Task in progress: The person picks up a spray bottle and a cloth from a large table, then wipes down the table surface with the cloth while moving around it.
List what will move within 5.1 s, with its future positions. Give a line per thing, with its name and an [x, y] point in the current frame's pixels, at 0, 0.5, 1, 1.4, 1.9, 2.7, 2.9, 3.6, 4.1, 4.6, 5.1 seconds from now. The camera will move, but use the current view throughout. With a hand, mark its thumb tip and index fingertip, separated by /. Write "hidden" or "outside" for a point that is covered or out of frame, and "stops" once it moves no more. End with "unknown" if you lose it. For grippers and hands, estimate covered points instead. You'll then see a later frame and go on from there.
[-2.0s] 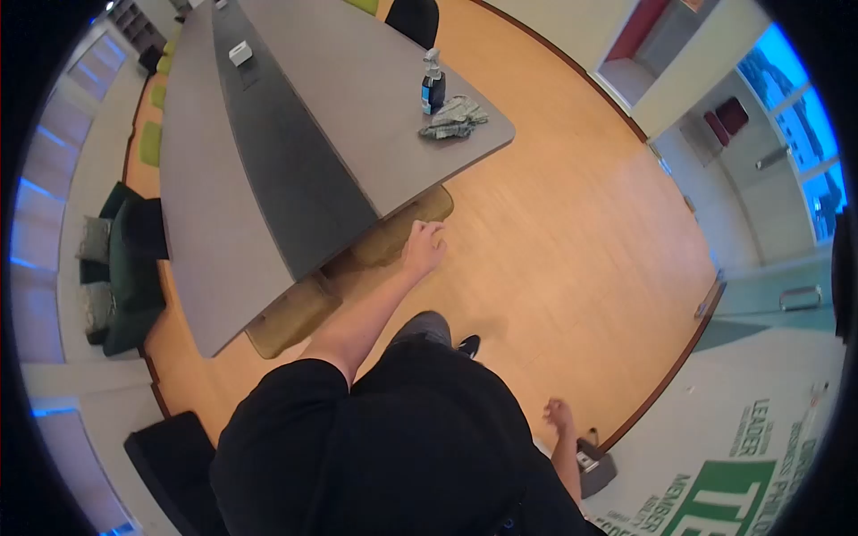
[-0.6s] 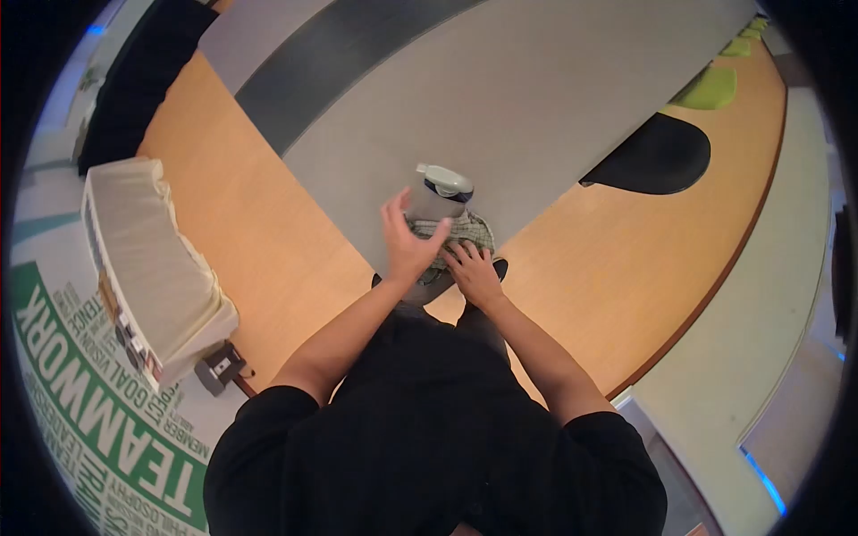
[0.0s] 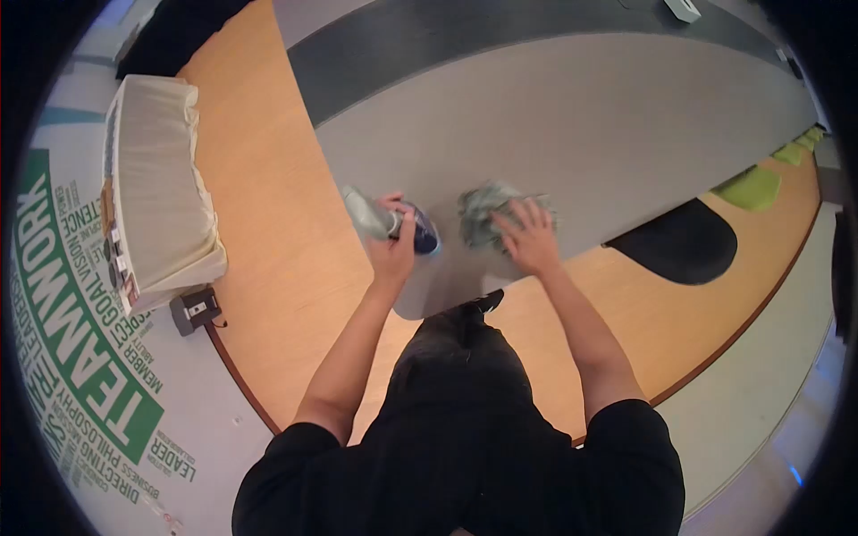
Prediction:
blue spray bottle with gray nozzle: [399, 224] [379, 262] [466, 221] [471, 305] [517, 290] [599, 293] [621, 277] [719, 178] [738, 180] [730, 174] [741, 138]
gray-green plaid cloth: [499, 216] [405, 197] [536, 174] [435, 92] [523, 206] [635, 98] [598, 113] [687, 94] [693, 85] [690, 129] [708, 129]
left hand: [411, 213]/[406, 210] [385, 237]/[362, 217] [480, 181]/[449, 172] [476, 259]/[435, 254] [527, 253]/[492, 244] [628, 263]/[601, 250] [652, 243]/[625, 228] [736, 148]/[725, 128] [756, 155]/[743, 139] [749, 148]/[737, 143] [760, 121]/[748, 110]
right hand: [505, 238]/[493, 213] [403, 210]/[384, 198] [521, 198]/[516, 166] [413, 109]/[413, 91] [532, 214]/[513, 209] [627, 111]/[626, 92] [602, 135]/[596, 118] [683, 96]/[684, 84] [700, 97]/[697, 82] [702, 133]/[695, 125] [715, 129]/[708, 119]

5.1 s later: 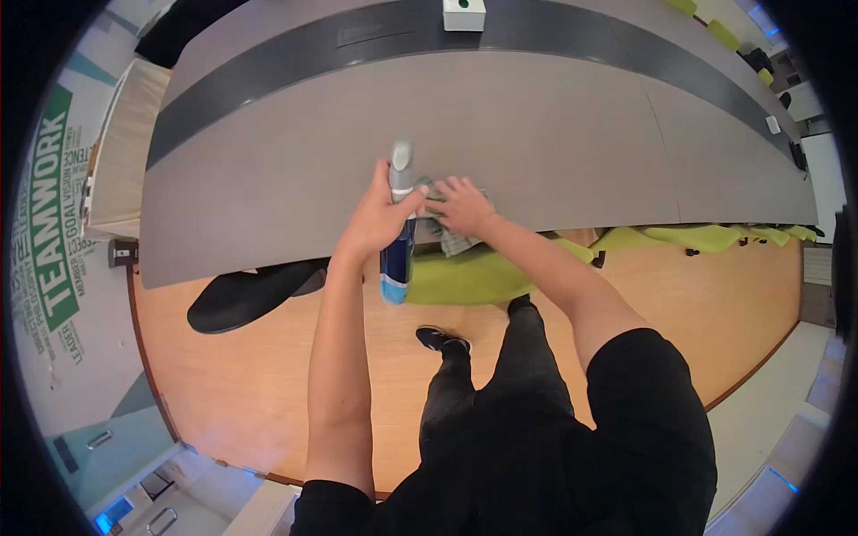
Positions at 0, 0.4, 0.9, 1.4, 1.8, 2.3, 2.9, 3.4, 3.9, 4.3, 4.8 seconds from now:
blue spray bottle with gray nozzle: [398, 228] [498, 161] [553, 155] [566, 154] [581, 173] [566, 192] [627, 174] [666, 153] [678, 168] [694, 163] [665, 175]
gray-green plaid cloth: [453, 214] [584, 122] [513, 95] [552, 161] [598, 74] [606, 100] [580, 80] [622, 158] [690, 155] [671, 132] [570, 129]
left hand: [424, 190]/[407, 170] [513, 136]/[492, 124] [555, 142]/[530, 126] [565, 144]/[538, 126] [581, 167]/[552, 148] [568, 185]/[541, 164] [626, 172]/[607, 150] [666, 153]/[655, 144] [677, 166]/[659, 146] [691, 159]/[674, 136] [666, 173]/[647, 152]
right hand: [446, 215]/[428, 198] [571, 134]/[578, 113] [512, 109]/[503, 86] [556, 175]/[542, 153] [585, 75]/[586, 64] [593, 112]/[588, 96] [577, 90]/[571, 74] [624, 166]/[613, 149] [681, 155]/[683, 146] [668, 141]/[667, 125] [570, 136]/[560, 118]

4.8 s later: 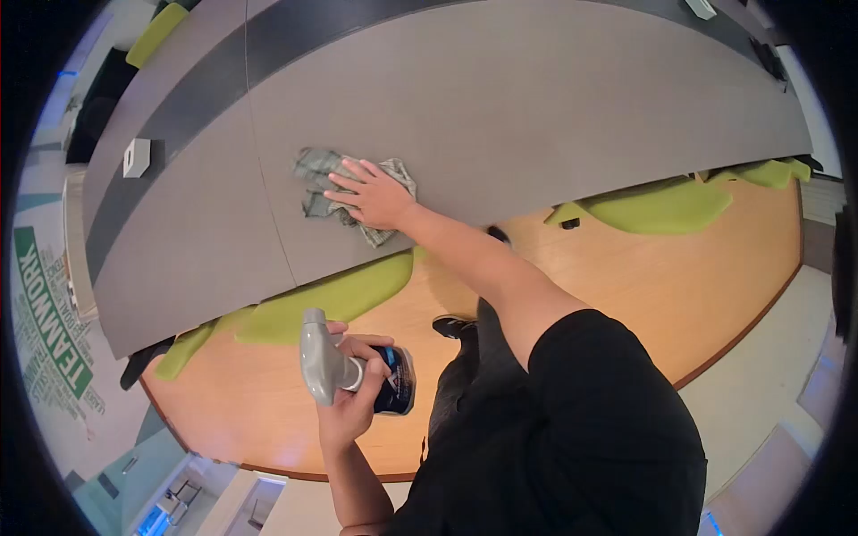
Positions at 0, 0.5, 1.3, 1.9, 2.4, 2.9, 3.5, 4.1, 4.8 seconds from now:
blue spray bottle with gray nozzle: [363, 375] [386, 252] [395, 231] [478, 261] [627, 263] [682, 217] [710, 164] [717, 165] [705, 185]
gray-green plaid cloth: [354, 193] [552, 50] [590, 62] [622, 79] [666, 106] [546, 102] [693, 95] [705, 116] [651, 78]
left hand: [381, 358]/[345, 322] [409, 240]/[380, 214] [414, 222]/[387, 194] [483, 235]/[441, 207] [626, 244]/[591, 213] [682, 208]/[653, 176] [706, 153]/[676, 123] [709, 156]/[687, 120] [704, 163]/[682, 133]
right hand: [354, 204]/[333, 185] [532, 50]/[538, 31] [572, 59]/[578, 43] [603, 78]/[604, 59] [654, 110]/[654, 93] [547, 118]/[531, 100] [680, 85]/[689, 76] [698, 125]/[700, 107] [650, 94]/[642, 73]

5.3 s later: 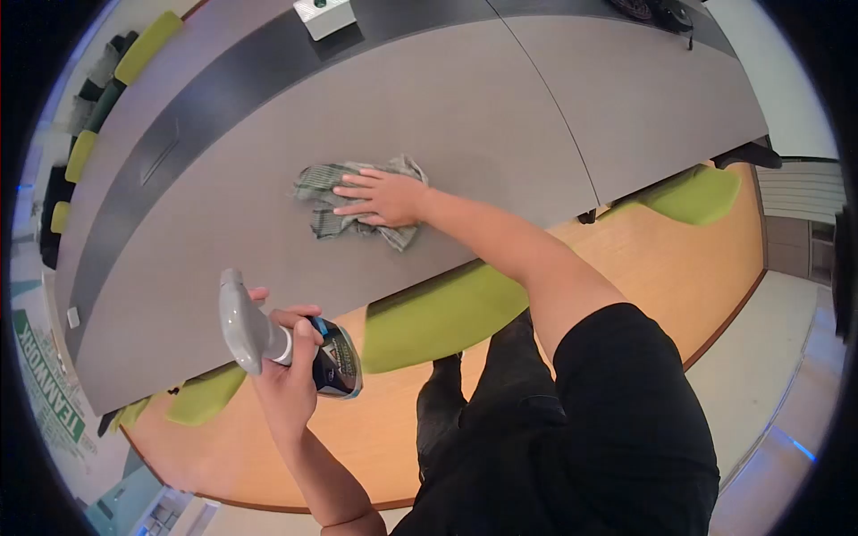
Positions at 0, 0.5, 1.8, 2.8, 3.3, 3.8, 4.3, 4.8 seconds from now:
blue spray bottle with gray nozzle: [298, 348] [305, 335] [309, 332] [511, 342] [576, 212] [621, 161] [711, 151] [728, 133]
gray-green plaid cloth: [359, 201] [547, 91] [479, 126] [582, 114] [460, 105] [605, 62] [645, 77] [648, 109]
left hand: [304, 320]/[266, 286] [310, 310]/[271, 272] [311, 309]/[273, 273] [516, 317]/[468, 291] [570, 200]/[535, 178] [610, 151]/[584, 130] [701, 139]/[682, 113] [722, 123]/[705, 97]
right hand: [366, 213]/[342, 200] [527, 93]/[530, 71] [477, 146]/[467, 120] [573, 121]/[574, 96] [461, 114]/[442, 96] [590, 58]/[596, 46] [643, 86]/[638, 68] [645, 124]/[640, 101]

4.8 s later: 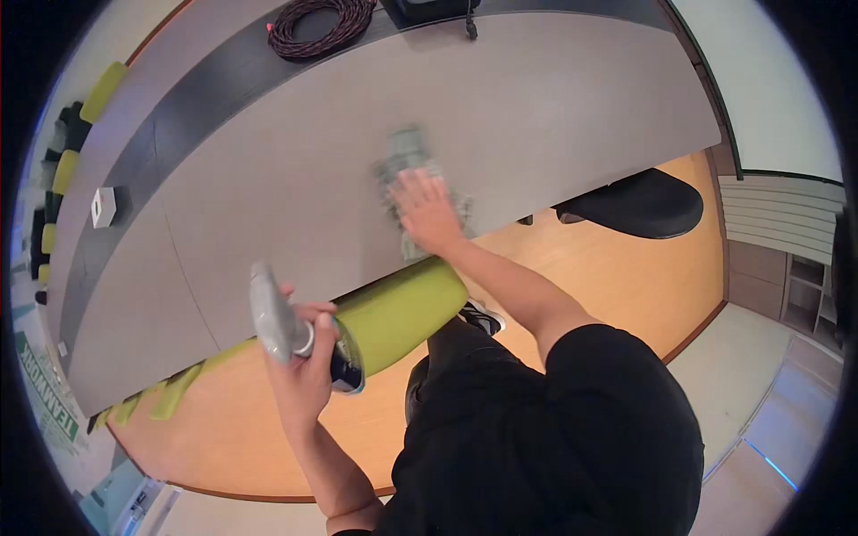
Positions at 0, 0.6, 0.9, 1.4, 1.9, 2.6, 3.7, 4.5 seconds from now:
blue spray bottle with gray nozzle: [312, 343] [522, 283] [511, 204] [530, 128] [556, 109] [607, 148] [727, 156] [719, 112]
gray-green plaid cloth: [420, 190] [535, 151] [494, 155] [604, 101] [540, 50] [519, 80] [642, 67] [684, 95]
left hand: [324, 317]/[291, 284] [536, 241]/[508, 216] [527, 163]/[501, 155] [540, 89]/[511, 89] [570, 79]/[543, 73] [611, 125]/[586, 105] [721, 142]/[708, 130] [706, 94]/[690, 88]
right hand: [410, 214]/[400, 186] [516, 163]/[517, 136] [493, 168]/[477, 149] [588, 104]/[594, 84] [536, 63]/[529, 43] [524, 92]/[512, 75] [632, 78]/[627, 63] [693, 114]/[682, 99]

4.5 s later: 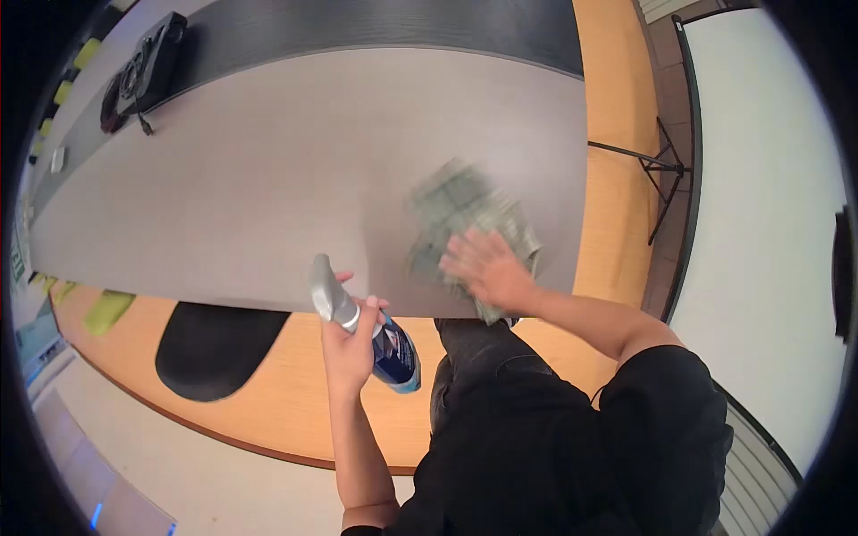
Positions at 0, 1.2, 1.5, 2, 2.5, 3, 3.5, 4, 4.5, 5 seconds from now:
blue spray bottle with gray nozzle: [371, 332] [309, 348] [284, 321] [238, 271] [237, 295] [210, 305] [176, 234] [232, 208] outside outside
gray-green plaid cloth: [472, 234] [409, 41] [362, 78] [292, 186] [215, 121] outside [199, 21] [379, 13] outside outside
left hand: [364, 295]/[344, 270] [298, 305]/[281, 284] [275, 271]/[263, 252] [225, 231]/[218, 221] [235, 256]/[224, 241] [212, 265]/[211, 256] [178, 199]/[178, 191] [241, 161]/[230, 154] outside outside
right hand: [472, 267]/[447, 244] [377, 82]/[359, 56] [365, 96]/[334, 87] [318, 191]/[279, 196] [230, 150]/[203, 145] outside [201, 39]/[190, 33] [376, 54]/[341, 30] outside [476, 16]/outside

